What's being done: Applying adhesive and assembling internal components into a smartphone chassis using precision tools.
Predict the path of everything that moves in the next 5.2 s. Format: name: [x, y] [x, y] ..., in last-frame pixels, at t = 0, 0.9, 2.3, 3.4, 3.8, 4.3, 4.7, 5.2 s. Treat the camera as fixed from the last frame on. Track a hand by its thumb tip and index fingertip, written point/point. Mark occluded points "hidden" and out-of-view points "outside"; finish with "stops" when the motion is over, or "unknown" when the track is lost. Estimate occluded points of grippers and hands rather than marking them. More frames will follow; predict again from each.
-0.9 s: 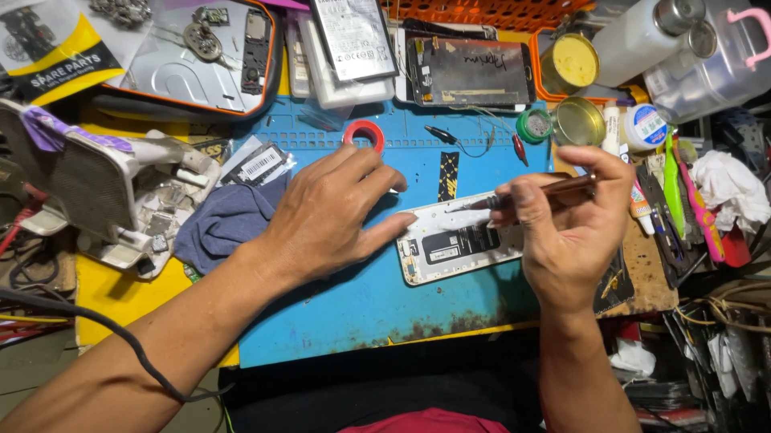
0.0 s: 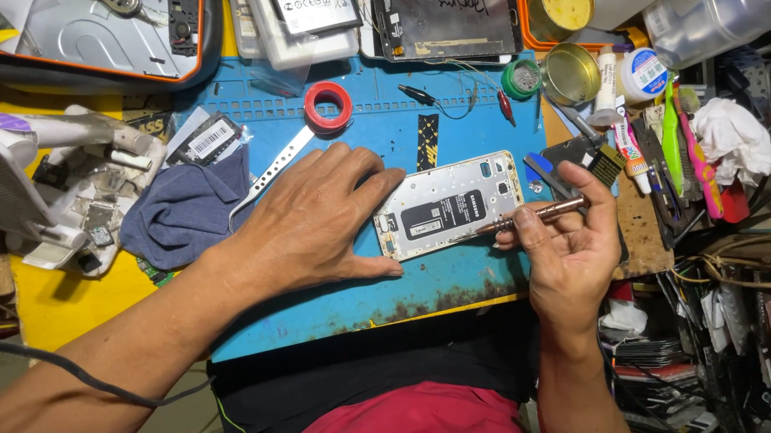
copper precision screwdriver: [528, 218] [526, 220] [510, 238] [511, 242] [512, 238] [464, 133] [474, 141] [495, 226]
left hand: [399, 280]/[396, 178] [399, 281]/[396, 177] [400, 278]/[392, 179] [401, 278]/[394, 179] [401, 277]/[393, 179] [384, 271]/[386, 189] stops
right hand: [524, 212]/[566, 170] [521, 215]/[564, 176] [489, 249]/[497, 189] [480, 240]/[495, 201] [481, 240]/[503, 199] [452, 132]/[474, 87] [469, 137]/[499, 95] [503, 222]/[529, 182]

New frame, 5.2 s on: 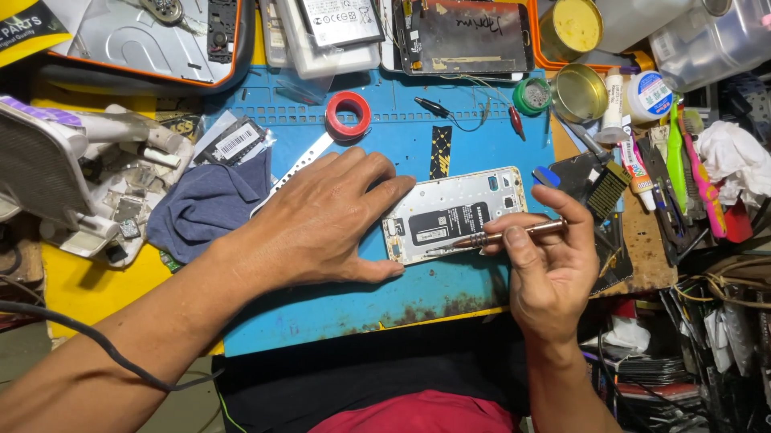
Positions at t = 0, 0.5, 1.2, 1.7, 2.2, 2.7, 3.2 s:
copper precision screwdriver: [506, 235] [502, 240] [504, 250] [515, 250] [507, 235] [505, 237] [502, 246]
left hand: [398, 272]/[407, 188] [398, 272]/[408, 187] [399, 271]/[407, 188] [412, 286]/[423, 178] [417, 231]/[408, 224] [419, 234]/[409, 232] [420, 232]/[407, 233]
right hand: [514, 231]/[540, 193] [509, 236]/[533, 199] [513, 245]/[543, 218] [522, 244]/[563, 218] [509, 229]/[557, 196] [507, 230]/[553, 204] [496, 240]/[546, 218]

